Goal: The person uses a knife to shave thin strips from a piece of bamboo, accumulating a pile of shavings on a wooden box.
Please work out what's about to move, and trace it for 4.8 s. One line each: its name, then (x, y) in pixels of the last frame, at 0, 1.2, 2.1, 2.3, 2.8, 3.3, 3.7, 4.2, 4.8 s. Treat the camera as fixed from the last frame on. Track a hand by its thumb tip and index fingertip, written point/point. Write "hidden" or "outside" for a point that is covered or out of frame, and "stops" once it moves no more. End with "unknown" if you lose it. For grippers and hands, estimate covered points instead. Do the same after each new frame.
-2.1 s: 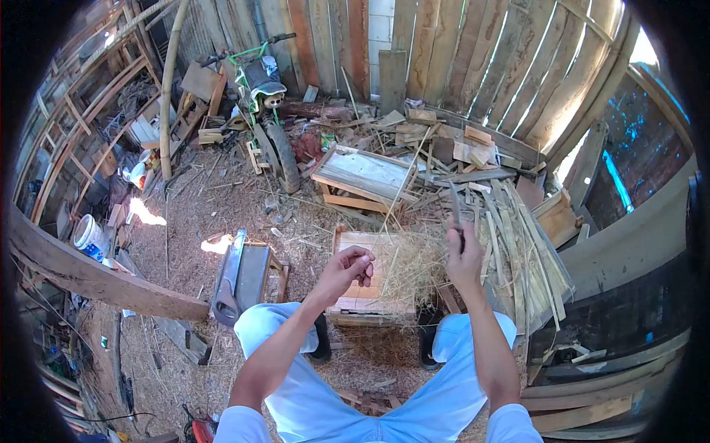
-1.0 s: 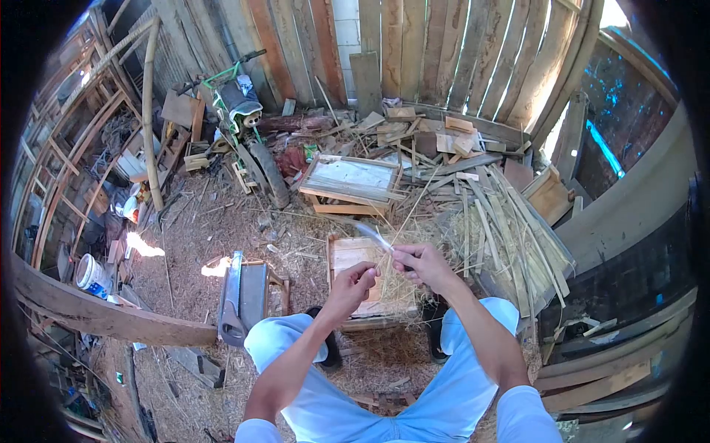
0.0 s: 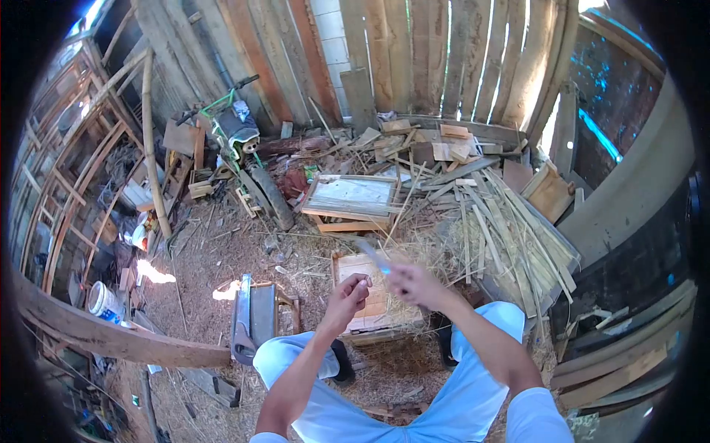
knife with dark handle: (384, 267) (396, 260) (427, 242) (430, 235) (387, 260) (381, 275) (433, 234) (379, 279) (452, 230)
thin bamboo strip: (396, 223) (415, 235) (411, 256) (410, 256) (403, 223) (413, 235) (411, 250) (408, 240) (415, 260)
left hand: (366, 279)/(370, 284) (369, 290)/(370, 288) (367, 301)/(367, 297) (363, 303)/(364, 300) (366, 281)/(365, 277) (375, 284)/(374, 279) (366, 295)/(366, 292) (368, 291)/(369, 289) (365, 302)/(365, 300)
right hand: (396, 267)/(387, 263) (403, 262)/(396, 268) (429, 241)/(421, 243) (434, 239)/(426, 237) (394, 261)/(387, 260) (389, 276)/(384, 282) (435, 232)/(427, 233) (384, 282)/(372, 282) (455, 229)/(452, 227)

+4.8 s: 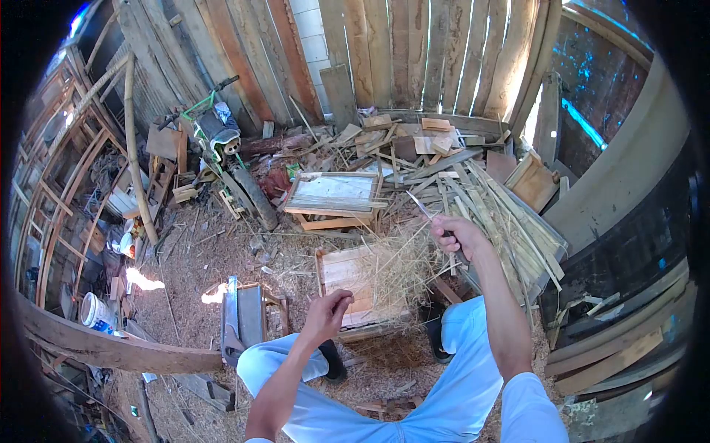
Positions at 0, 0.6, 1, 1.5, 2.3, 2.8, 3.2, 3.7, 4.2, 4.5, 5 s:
knife with dark handle: (434, 223) (359, 267) (382, 247) (364, 271) (424, 216) (373, 257) (389, 236) (359, 270) (358, 274) (375, 255) (368, 264)
thin bamboo strip: (397, 254) (387, 219) (397, 229) (390, 224) (389, 253) (380, 217) (359, 206) (387, 230) (383, 235) (386, 238) (392, 238)
left hand: (349, 299)/(349, 296) (354, 273)/(361, 277) (356, 278)/(359, 283) (357, 275)/(363, 280) (348, 297)/(351, 303) (346, 277)/(353, 282) (343, 262)/(351, 268) (359, 273)/(364, 270) (351, 279)/(352, 275) stops
right hand: (437, 221)/(433, 219) (366, 270)/(356, 263) (386, 249)/(375, 252) (372, 272)/(363, 271) (427, 217)/(424, 216) (377, 260)/(369, 252) (392, 237)/(385, 228) (364, 270)/(359, 274) (359, 275)/(357, 279) (379, 255)/(370, 253) (373, 270)/(363, 265)

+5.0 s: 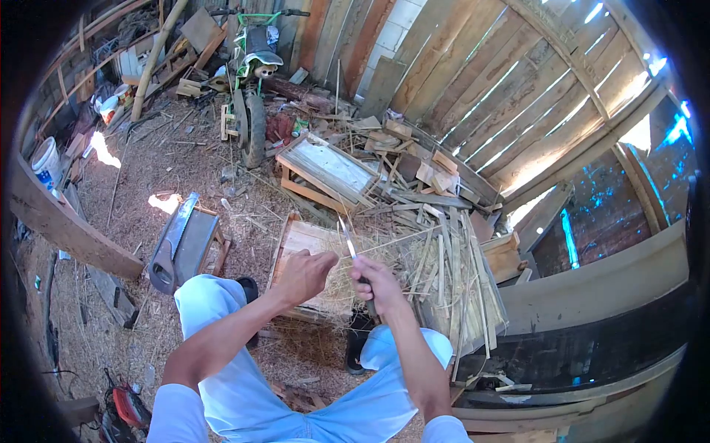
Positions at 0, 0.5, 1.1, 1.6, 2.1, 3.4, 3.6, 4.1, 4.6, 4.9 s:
knife with dark handle: (354, 256) (345, 262) (354, 257) (433, 252) (408, 236) (348, 261) (391, 243) (352, 260) (413, 244) (420, 241)
thin bamboo strip: (388, 244) (386, 255) (386, 246) (375, 250) (364, 205) (380, 243) (379, 245) (381, 238) (373, 252) (369, 257)
left hand: (328, 263)/(332, 260) (329, 262)/(333, 258) (326, 261)/(329, 257) (309, 259)/(314, 256) (313, 243)/(312, 243) (334, 266)/(333, 274) (332, 266)/(331, 273) (338, 263)/(338, 269) (329, 271)/(327, 278) (318, 276)/(319, 281)
right hand: (357, 263)/(348, 254) (348, 264)/(338, 258) (359, 260)/(352, 256) (437, 242)/(428, 233) (407, 243)/(404, 233) (353, 265)/(343, 260) (393, 243)/(383, 235) (359, 260)/(353, 258) (407, 245)/(398, 237) (420, 239)/(413, 231)

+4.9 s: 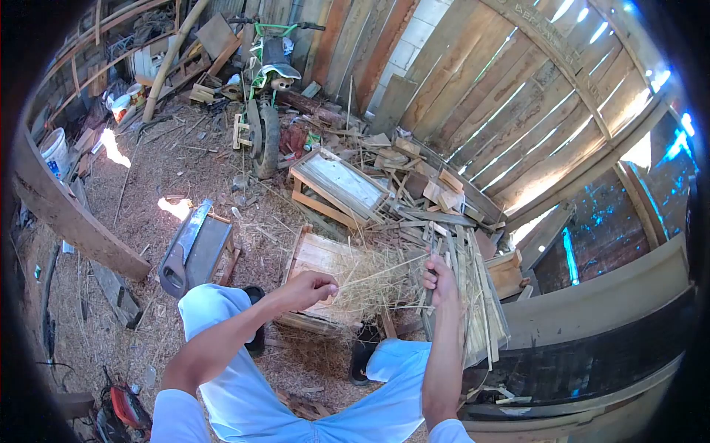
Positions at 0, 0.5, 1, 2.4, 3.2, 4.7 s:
knife with dark handle: (432, 257) (382, 266) (409, 263) (461, 266) (436, 259) (425, 254)
thin bamboo strip: (385, 270) (392, 260) (387, 266) (373, 276) (382, 273) (382, 244)
left hand: (337, 287)/(336, 292) (346, 277)/(344, 286) (337, 280)/(335, 291) (318, 285)/(314, 294) (331, 282)/(327, 287) (355, 271)/(356, 274)
right hand: (431, 255)/(425, 248) (387, 269)/(379, 264) (414, 264)/(404, 257) (464, 262)/(458, 255) (436, 258)/(425, 255) (426, 252)/(419, 245)

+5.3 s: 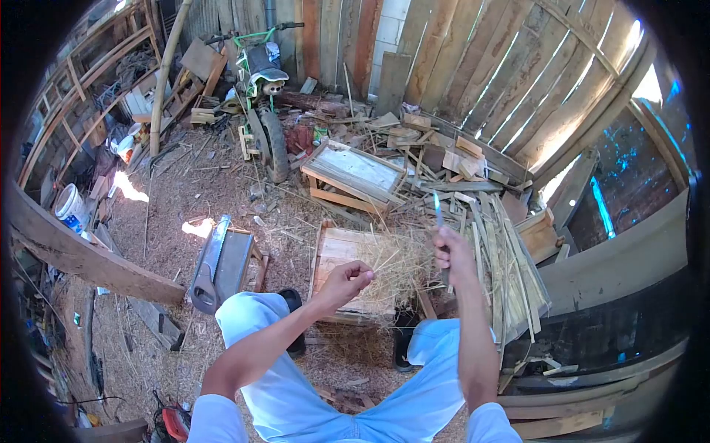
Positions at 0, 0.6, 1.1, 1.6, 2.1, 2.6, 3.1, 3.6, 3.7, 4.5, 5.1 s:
knife with dark handle: (440, 227) (389, 254) (384, 259) (439, 235) (386, 256) (374, 266) (402, 255) (410, 244) (413, 244) (447, 232) (385, 253)
thin bamboo strip: (399, 250) (399, 244) (393, 245) (390, 250) (408, 237) (406, 241) (411, 245) (411, 246) (411, 247) (387, 234) (406, 239)
left hand: (375, 272)/(375, 276) (374, 267)/(374, 270) (367, 268)/(365, 270) (362, 271)/(358, 271) (373, 268)/(370, 268) (371, 272)/(368, 272) (368, 273)/(369, 267) (372, 273)/(368, 271) (370, 274)/(367, 272) (346, 264)/(342, 266) (367, 267)/(363, 271)
right hand: (442, 229)/(434, 228) (395, 257)/(390, 260) (389, 263)/(379, 256) (445, 232)/(437, 229) (391, 258)/(380, 258) (379, 270)/(369, 270) (405, 257)/(393, 254) (418, 247)/(407, 243) (421, 247)/(410, 243) (450, 238)/(443, 234) (393, 257)/(387, 261)

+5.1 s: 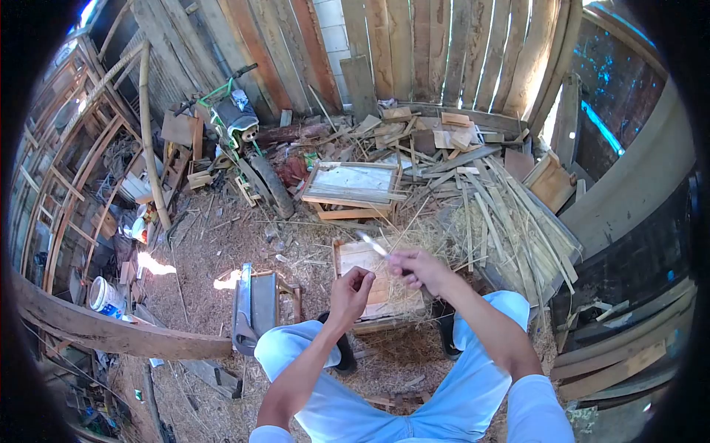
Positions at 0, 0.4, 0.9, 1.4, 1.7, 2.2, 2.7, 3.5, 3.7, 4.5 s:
knife with dark handle: (386, 255) (455, 221) (374, 273) (405, 240) (376, 273) (437, 211) (372, 274) (378, 268) (384, 266) (390, 264)
thin bamboo strip: (402, 235) (396, 253) (398, 230) (405, 239) (400, 233) (406, 250) (396, 232) (408, 236) (410, 238) (406, 246)
left hand: (373, 273)/(371, 278) (363, 285)/(360, 290) (373, 272)/(376, 276) (376, 278)/(379, 285) (373, 275)/(377, 281) (372, 283)/(375, 290) (372, 273)/(377, 280) (377, 277)/(380, 282) (380, 277)/(383, 282) (376, 281)/(380, 287)
right hand: (394, 256)/(390, 261) (453, 206)/(448, 205) (379, 273)/(375, 280) (411, 240)/(399, 241) (384, 274)/(372, 272) (443, 214)/(434, 211) (379, 278)/(366, 270) (385, 269)/(378, 278) (389, 265)/(383, 274) (393, 262)/(385, 269)

